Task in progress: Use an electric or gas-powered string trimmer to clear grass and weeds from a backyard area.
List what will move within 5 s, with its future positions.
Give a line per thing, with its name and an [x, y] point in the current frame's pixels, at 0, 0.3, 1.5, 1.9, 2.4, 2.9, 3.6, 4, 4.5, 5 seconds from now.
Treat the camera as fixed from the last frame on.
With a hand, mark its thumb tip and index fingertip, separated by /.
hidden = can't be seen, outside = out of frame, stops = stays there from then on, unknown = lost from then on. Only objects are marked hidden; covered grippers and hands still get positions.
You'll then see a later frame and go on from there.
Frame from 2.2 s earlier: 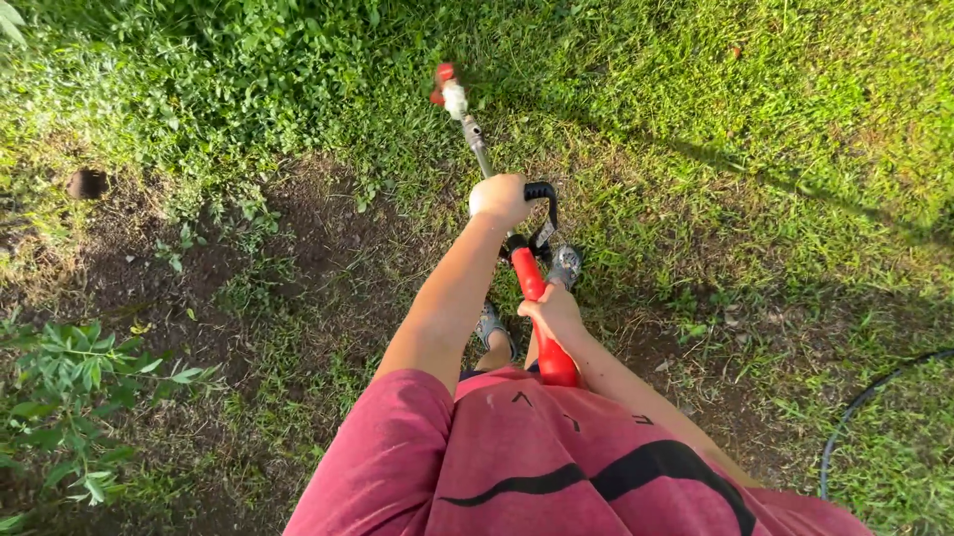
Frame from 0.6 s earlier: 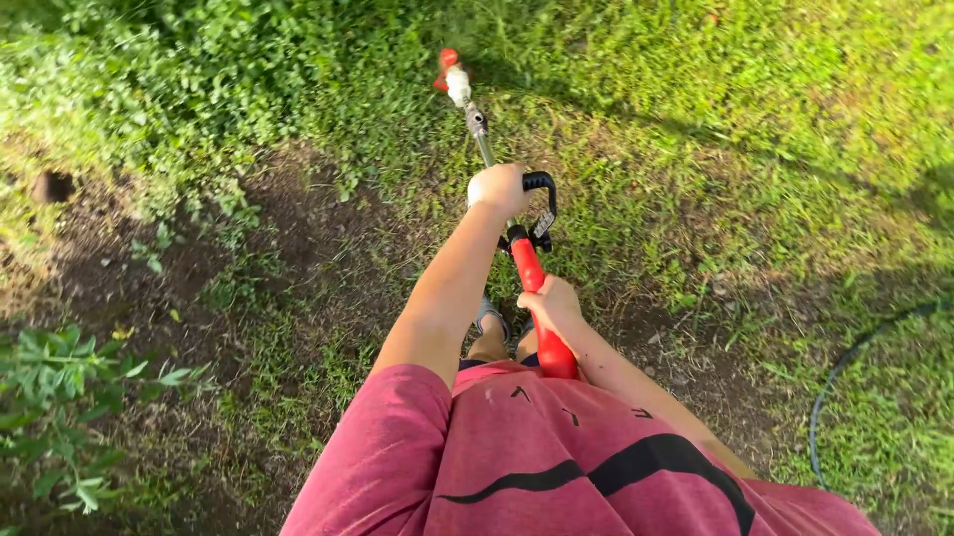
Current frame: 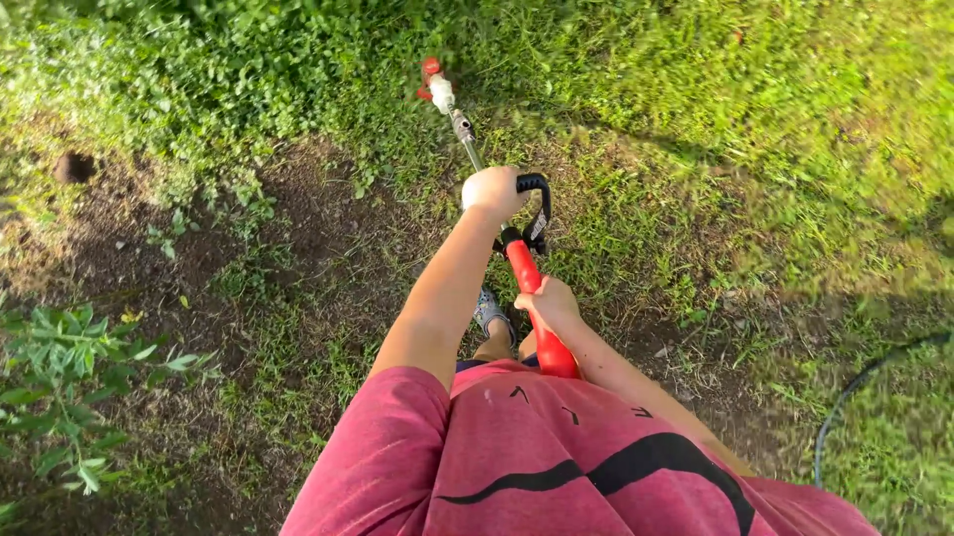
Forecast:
red string trimmer: [510, 237] [557, 240] [511, 245] [547, 236] [576, 239] [536, 234] [517, 254] [547, 256] [488, 266] [429, 279]
left hand: [525, 197]/[512, 191] [579, 205]/[568, 192] [520, 202]/[500, 201] [562, 197]/[546, 191] [597, 203]/[584, 194] [546, 198]/[532, 192] [515, 210]/[494, 209] [550, 216]/[534, 207] [488, 226]/[469, 222] [415, 238]/[398, 237]
right hand: [518, 303]/[534, 298] [548, 306]/[562, 305] [528, 311]/[545, 296] [552, 304]/[567, 294] [558, 304]/[572, 301] [543, 303]/[559, 302] [549, 312]/[558, 300] [564, 323]/[577, 308] [511, 331]/[524, 319] [465, 332]/[476, 315]

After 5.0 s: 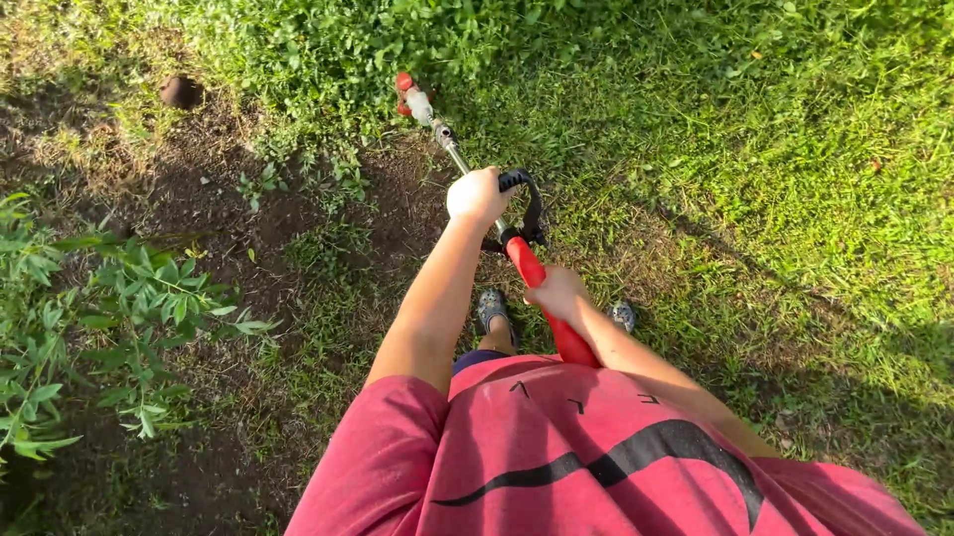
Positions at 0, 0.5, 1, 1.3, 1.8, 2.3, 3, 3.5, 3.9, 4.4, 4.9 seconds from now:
red string trimmer: [510, 237] [544, 234] [545, 242] [516, 250] [530, 252] [599, 253] [534, 226] [542, 224] [610, 213] [595, 214] [539, 240]
left hand: [514, 191]/[496, 187] [555, 194]/[541, 185] [556, 202]/[541, 199] [517, 209]/[500, 203] [539, 208]/[524, 205] [617, 218]/[600, 206] [549, 183]/[526, 180] [545, 180]/[525, 177] [629, 172]/[614, 164] [601, 175]/[584, 167] [536, 195]/[517, 192]
right hand: [526, 298]/[538, 286] [547, 300]/[558, 290] [552, 310]/[572, 299] [534, 313]/[545, 305] [546, 315]/[558, 303] [592, 320]/[607, 314] [545, 289]/[561, 275] [558, 285]/[569, 270] [611, 282]/[626, 275] [607, 278]/[617, 266] [564, 297]/[573, 287]

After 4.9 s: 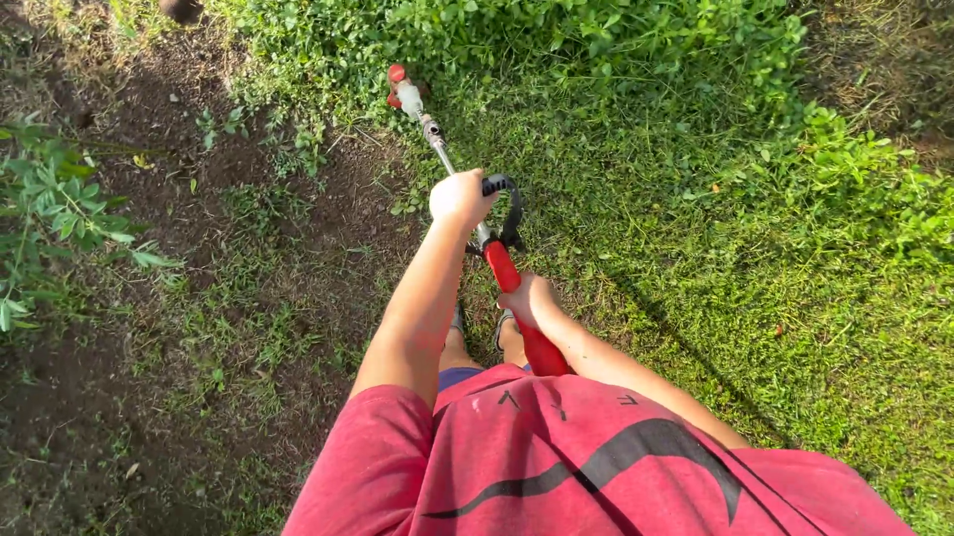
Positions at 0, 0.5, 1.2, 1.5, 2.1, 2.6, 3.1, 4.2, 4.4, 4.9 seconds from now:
red string trimmer: [489, 241] [532, 238] [534, 232] [520, 222] [508, 200] [482, 236] [474, 231] [474, 205] [470, 210] [453, 227]
left hand: [498, 197]/[480, 189] [551, 198]/[539, 186] [562, 201]/[555, 188] [542, 195]/[527, 182] [537, 271]/[526, 266] [500, 310]/[488, 300] [464, 271]/[489, 291] [469, 255]/[490, 269] [465, 262]/[485, 276] [454, 279]/[474, 292]
right hand: [498, 303]/[510, 296] [527, 303]/[533, 309] [575, 217]/[601, 208] [542, 142]/[542, 166] [497, 139]/[509, 152] [458, 187]/[483, 197] [450, 205]/[467, 189] [466, 170]/[470, 162] [459, 179]/[465, 171] [440, 196]/[445, 186]

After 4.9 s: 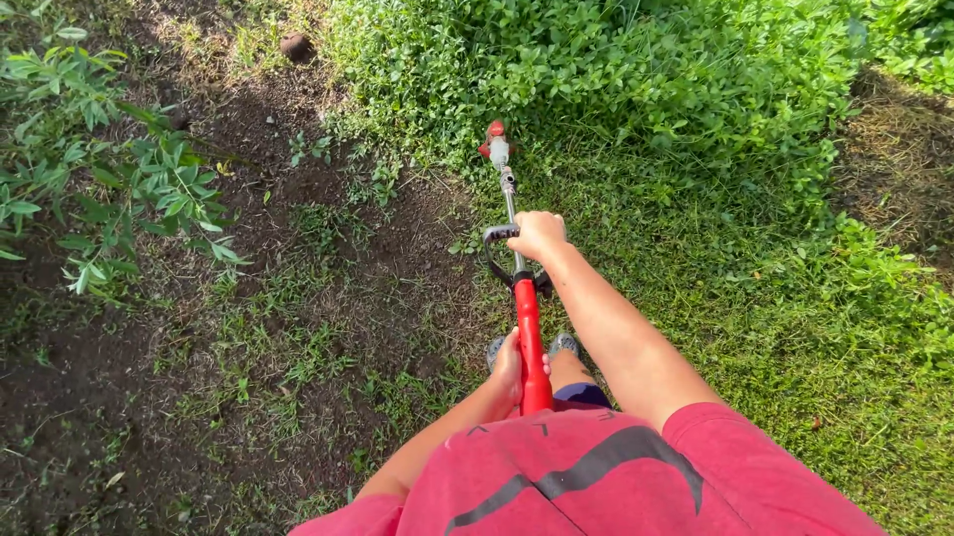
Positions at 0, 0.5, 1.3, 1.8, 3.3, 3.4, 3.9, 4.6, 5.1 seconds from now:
red string trimmer: [523, 277] [536, 291] [661, 344] [607, 339] [660, 354] [676, 360] [690, 373] [590, 362] [514, 376]
left hand: [517, 328]/[537, 344] [527, 342]/[548, 358] [628, 390]/[644, 415] [588, 392]/[608, 412] [628, 403]/[643, 426] [641, 408]/[655, 435] [655, 420]/[667, 446] [577, 420]/[598, 439] [518, 431]/[543, 446]
right hand: [515, 245]/[519, 236] [531, 255]/[538, 246] [664, 312]/[675, 306] [600, 305]/[610, 294] [675, 321]/[683, 313] [693, 327]/[701, 320] [704, 337]/[712, 329] [589, 326]/[593, 317] [504, 337]/[502, 328]

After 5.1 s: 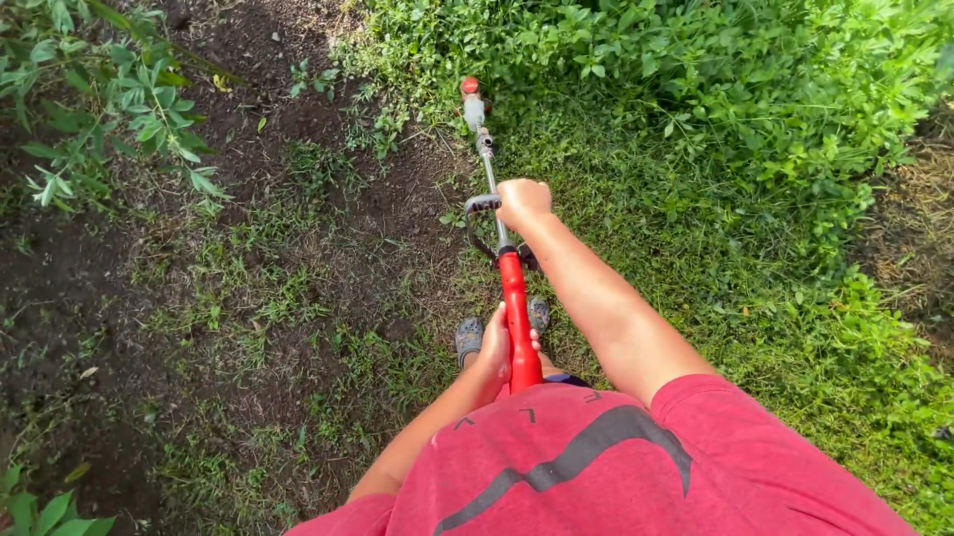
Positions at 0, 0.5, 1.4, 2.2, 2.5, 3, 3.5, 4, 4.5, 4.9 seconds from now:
red string trimmer: [507, 250] [543, 247] [687, 287] [658, 285] [629, 286] [625, 292] [665, 312] [672, 332] [652, 303] [621, 305]
left hand: [503, 303]/[525, 319] [530, 299]/[551, 316] [641, 322]/[649, 348] [621, 331]/[636, 354] [599, 339]/[618, 363] [598, 342]/[617, 364] [618, 348]/[629, 375] [624, 362]/[629, 388] [613, 349]/[628, 376] [598, 360]/[617, 379]
right hand: [503, 212]/[502, 203] [546, 210]/[549, 202] [713, 254]/[722, 249] [673, 251]/[676, 245] [636, 252]/[642, 245] [631, 256]/[640, 248] [690, 281]/[698, 276] [696, 301]/[706, 298] [664, 269]/[671, 261] [617, 270]/[627, 263]

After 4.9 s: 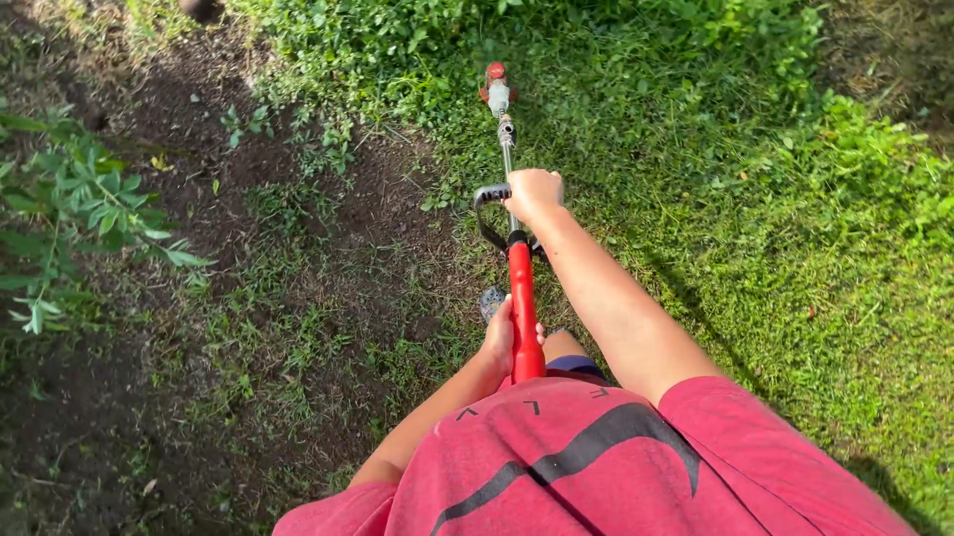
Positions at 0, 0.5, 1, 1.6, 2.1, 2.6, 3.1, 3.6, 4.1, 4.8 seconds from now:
red string trimmer: [517, 238] [489, 259] [537, 238] [608, 230] [528, 235] [481, 250] [568, 228] [607, 227] [516, 234] [493, 239]
left hand: [509, 296]/[530, 310] [490, 313]/[516, 319] [529, 294]/[552, 306] [589, 285]/[607, 303] [529, 290]/[553, 302] [495, 303]/[520, 308] [562, 282]/[582, 295] [594, 281]/[612, 295] [520, 289]/[542, 298] [496, 290]/[521, 297]
right hand: [505, 204]/[514, 195] [470, 223]/[478, 211] [524, 205]/[534, 194] [600, 195]/[615, 184] [504, 202]/[514, 189] [455, 220]/[462, 207] [552, 192]/[566, 180] [595, 189]/[608, 177] [491, 203]/[501, 188] [473, 203]/[478, 190]

